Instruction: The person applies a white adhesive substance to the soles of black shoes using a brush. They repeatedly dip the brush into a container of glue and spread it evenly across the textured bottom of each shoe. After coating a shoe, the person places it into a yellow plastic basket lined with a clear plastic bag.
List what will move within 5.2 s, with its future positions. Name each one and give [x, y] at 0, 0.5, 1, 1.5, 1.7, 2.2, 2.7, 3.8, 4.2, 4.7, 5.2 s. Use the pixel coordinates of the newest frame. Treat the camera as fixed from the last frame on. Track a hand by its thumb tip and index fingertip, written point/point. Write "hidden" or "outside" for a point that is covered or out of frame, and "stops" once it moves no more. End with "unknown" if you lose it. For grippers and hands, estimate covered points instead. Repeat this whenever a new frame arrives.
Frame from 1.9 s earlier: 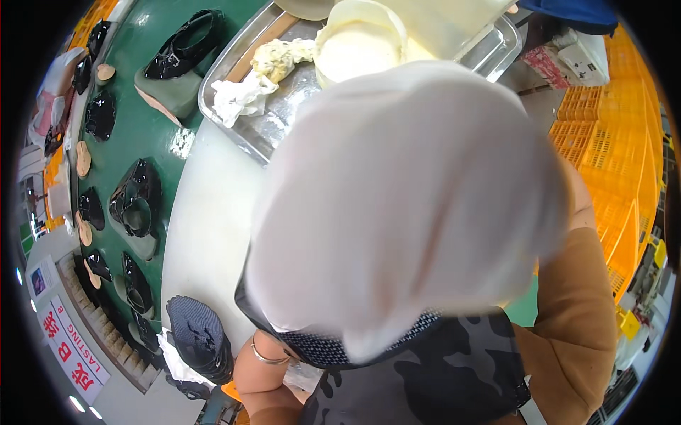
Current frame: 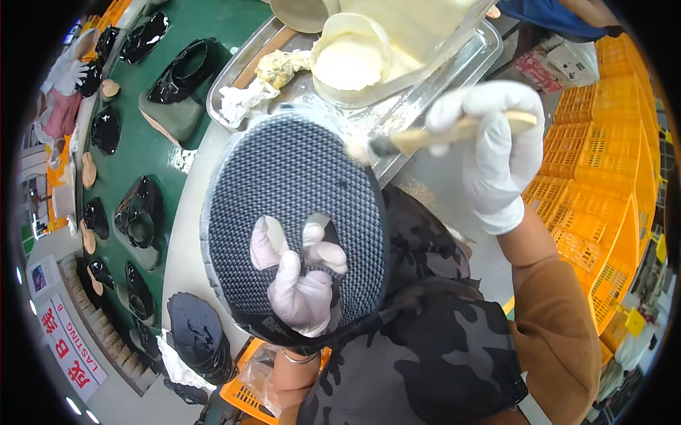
wooden-handled glue brush: [436, 137] [442, 163] [447, 165] [420, 179] [428, 220] [434, 244] [486, 112] [434, 76] [457, 80] stops
glossy black shoe upper: [293, 223] [267, 220] [285, 233] [302, 233] [301, 219] [267, 271] [323, 199] [281, 241] [309, 240] [316, 242] [318, 242]
crumpled white cloth: [247, 102] [247, 102] [247, 102] [247, 102] [247, 102] [247, 102] [247, 102] [247, 102] [259, 97] [332, 174] [367, 185]
left hand: [282, 257]/[261, 215] [270, 260]/[236, 225] [286, 260]/[244, 245] [280, 246]/[249, 204] [282, 247]/[245, 206] [253, 272]/[215, 281] [270, 255]/[265, 219] [267, 284]/[272, 260] [293, 290]/[307, 259] [295, 294]/[314, 262] [296, 296]/[315, 264]
right hand: [496, 117]/[476, 94] [492, 105]/[478, 95] [475, 136]/[483, 102] [411, 183]/[416, 152] [422, 216]/[430, 177] [451, 242]/[451, 189] [534, 115]/[543, 78] [474, 88]/[483, 51] [279, 98]/[259, 85] [351, 192]/[331, 175] [389, 202]/[371, 190]

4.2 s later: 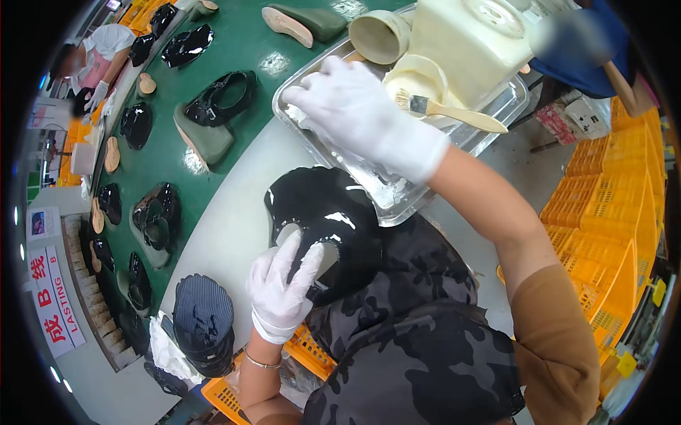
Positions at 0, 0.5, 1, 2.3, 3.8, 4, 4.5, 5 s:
wooden-handled glue brush: [449, 112] [449, 112] [449, 112] [449, 112] [464, 104] [461, 104] [455, 107] [454, 112]
glossy black shoe upper: [322, 234] [328, 239] [329, 239] [281, 29] hidden hidden hidden hidden
crumpled white cloth: [300, 110] [351, 180] [378, 198] [476, 123] stops
left hand: [299, 279]/[319, 247] [300, 285]/[324, 253] [301, 287]/[324, 256] [259, 35]/[242, 16] [202, 351]/[187, 332] [199, 332]/[179, 319] [191, 326]/[181, 320] [173, 322]/[170, 327]
right hand: [318, 113]/[304, 100] [365, 193]/[351, 176] [394, 211]/[380, 199] [533, 123]/[531, 108] [491, 109]/[487, 90] [482, 107]/[475, 89] [477, 114]/[471, 94] [477, 117]/[467, 99]

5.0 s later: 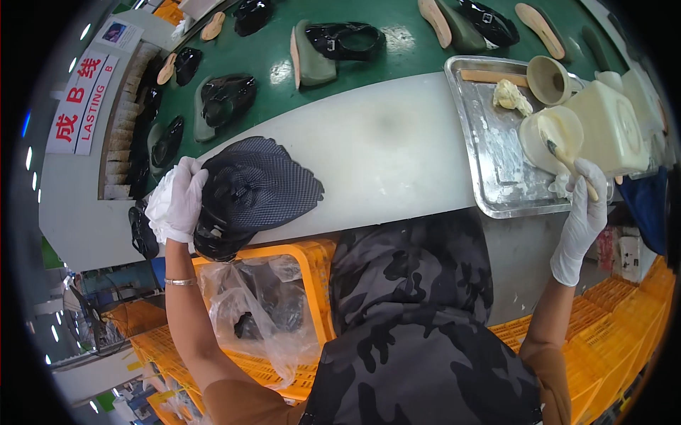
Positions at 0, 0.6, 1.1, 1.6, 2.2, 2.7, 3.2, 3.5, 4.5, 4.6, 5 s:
wooden-handled glue brush: [569, 165] [574, 164] [561, 142] [587, 157] [508, 198] [545, 163] [570, 189] [578, 207] [578, 188] [575, 177] [568, 176]
glossy black shoe upper: [255, 193] [365, 143] [361, 149] [395, 157] [449, 249] [455, 216] [457, 196] [461, 191] [508, 155] [507, 153] [489, 150]
left hand: [202, 172]/[194, 175] [367, 212]/[374, 178] [315, 158]/[351, 122] [380, 163]/[398, 141] [472, 222]/[481, 234] [460, 216]/[470, 208] [452, 203]/[461, 180] [457, 204]/[452, 174] [490, 174]/[488, 134] [486, 169]/[476, 127] [478, 166]/[468, 136]
right hand: [580, 180]/[582, 163] [586, 185]/[588, 170] [562, 152]/[570, 140] [618, 161]/[609, 149] [548, 160]/[556, 139] [564, 157]/[566, 150] [596, 190]/[589, 174] [605, 210]/[600, 194] [607, 185]/[612, 174] [602, 176]/[609, 164] [588, 171]/[603, 155]

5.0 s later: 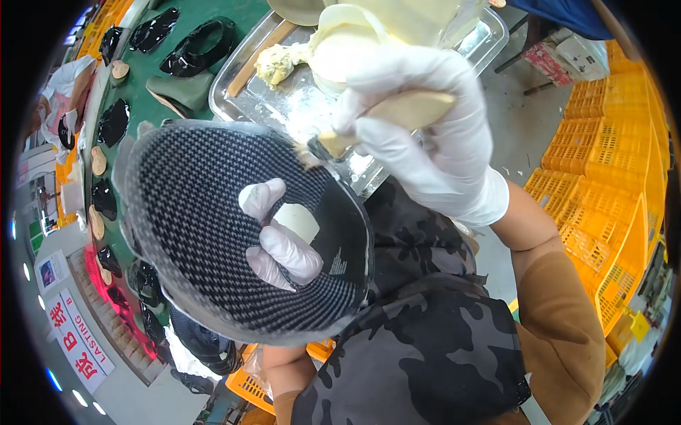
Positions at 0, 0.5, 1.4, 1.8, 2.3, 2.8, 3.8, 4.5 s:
wooden-handled glue brush: [372, 124] [381, 168] [409, 129] outside outside outside outside outside
glossy black shoe upper: [245, 228] [234, 247] [228, 249] [308, 191] [203, 135] outside outside outside
glossy black shoe upper: [202, 345] [202, 345] [202, 345] [202, 345] [202, 345] [202, 345] [202, 345] [197, 322]
left hand: [267, 228]/[247, 197] [252, 241]/[235, 203] [257, 246]/[222, 215] [271, 238]/[272, 219] [178, 163]/[174, 142] outside [175, 189]/[164, 167] [192, 329]/[176, 322]
right hand: [366, 119]/[363, 68] [360, 180]/[360, 130] [403, 137]/[414, 94] outside outside outside outside outside

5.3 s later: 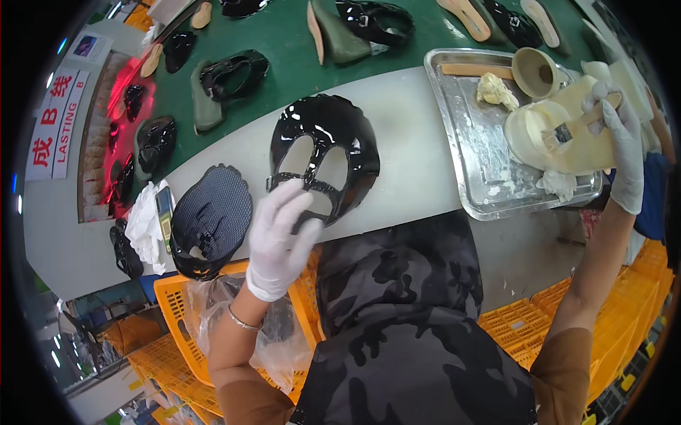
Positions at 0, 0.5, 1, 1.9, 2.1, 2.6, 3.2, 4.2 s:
wooden-handled glue brush: [583, 120] [573, 145] [561, 145] [551, 191] [573, 205] [574, 185] [584, 201] [553, 194]
glossy black shoe upper: [323, 159] [346, 155] [427, 173] [446, 253] [445, 250] [455, 225] [458, 210] [469, 187]
left hand: [312, 222]/[305, 193] [293, 181]/[326, 142] [367, 179]/[380, 149] [433, 236]/[450, 236] [429, 239]/[447, 233] [433, 223]/[442, 206] [429, 223]/[424, 187] [413, 204]/[409, 157]
right hand: [602, 100]/[593, 88] [580, 140]/[586, 129] [564, 149]/[564, 140] [532, 196]/[543, 175] [550, 194]/[561, 179] [571, 190]/[563, 166] [609, 222]/[600, 198] [581, 193]/[582, 181]

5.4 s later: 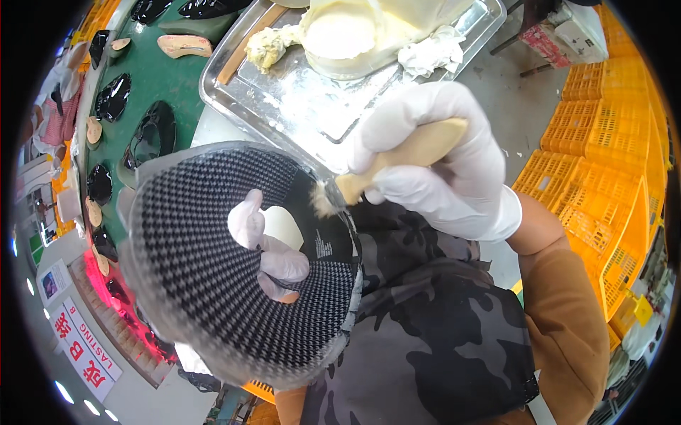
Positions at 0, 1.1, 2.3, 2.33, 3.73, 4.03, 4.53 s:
wooden-handled glue brush: [388, 165] [398, 91] outside outside outside outside outside
glossy black shoe upper: [243, 260] [265, 175] outside outside hidden hidden hidden
left hand: [257, 252]/[218, 245] [242, 231]/[220, 205] outside outside [194, 337]/[182, 325] [207, 333]/[190, 330] [189, 330]/[183, 329]
right hand: [373, 191]/[374, 134] [433, 83]/[434, 43] outside outside outside outside outside

